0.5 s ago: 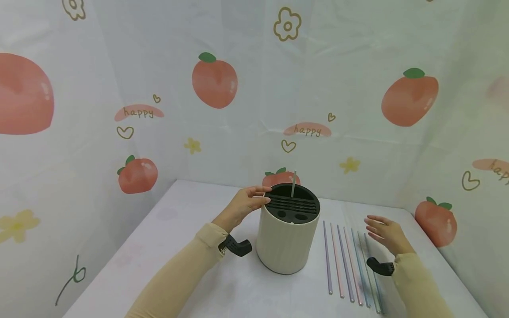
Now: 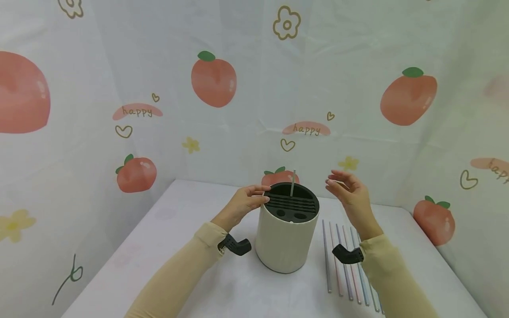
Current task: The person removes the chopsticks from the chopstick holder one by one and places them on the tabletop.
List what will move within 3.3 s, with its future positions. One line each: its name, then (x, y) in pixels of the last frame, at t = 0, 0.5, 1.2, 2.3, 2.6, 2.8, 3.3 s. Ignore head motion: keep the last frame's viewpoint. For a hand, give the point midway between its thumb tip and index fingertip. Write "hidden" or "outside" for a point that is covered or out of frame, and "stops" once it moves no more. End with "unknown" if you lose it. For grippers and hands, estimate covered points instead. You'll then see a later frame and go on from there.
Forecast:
pale gray-white chopstick: (293, 184) (293, 183) (302, 174) (386, 250) (386, 263) (385, 271) (381, 273)
right hand: (329, 179) (292, 182) (302, 167) (383, 222) unknown

